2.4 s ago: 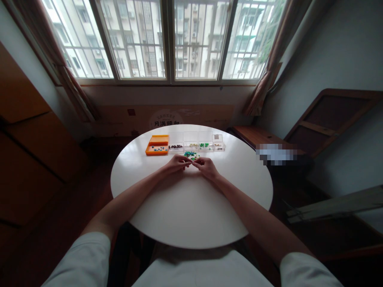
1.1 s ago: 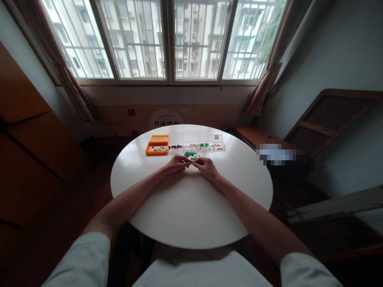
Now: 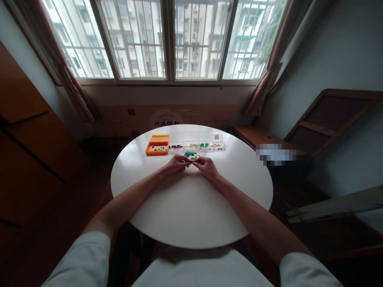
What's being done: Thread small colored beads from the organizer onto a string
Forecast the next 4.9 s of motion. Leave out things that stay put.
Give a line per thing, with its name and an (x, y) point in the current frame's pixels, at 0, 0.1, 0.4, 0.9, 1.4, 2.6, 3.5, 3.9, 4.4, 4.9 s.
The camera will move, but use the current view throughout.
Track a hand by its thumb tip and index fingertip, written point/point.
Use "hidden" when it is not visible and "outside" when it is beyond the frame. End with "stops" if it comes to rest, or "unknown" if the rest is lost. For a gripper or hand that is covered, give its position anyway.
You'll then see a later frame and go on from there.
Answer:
thin beading string: (192, 162) (192, 162) (192, 162) (192, 162) (192, 162) (170, 146) (189, 161) stops
left hand: (192, 164)/(193, 163) (192, 164)/(193, 163) (192, 164)/(193, 163) (192, 163)/(193, 162) (192, 165)/(193, 163) (170, 148)/(170, 145) (189, 162)/(190, 163) (189, 165)/(191, 165) stops
right hand: (193, 163)/(193, 164) (193, 163)/(193, 163) (193, 163)/(193, 163) (193, 162)/(194, 163) (193, 162)/(193, 164) (194, 163)/(194, 164) (203, 162)/(202, 156) (202, 163)/(201, 158) stops

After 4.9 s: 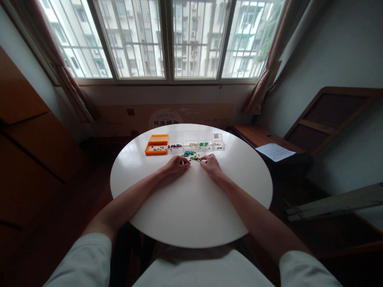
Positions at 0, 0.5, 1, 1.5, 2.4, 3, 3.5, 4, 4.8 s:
small colored bead: (200, 160) (201, 161) (193, 162) stops
right hand: (202, 162)/(200, 160) (203, 162)/(200, 161) (192, 163)/(193, 163) stops

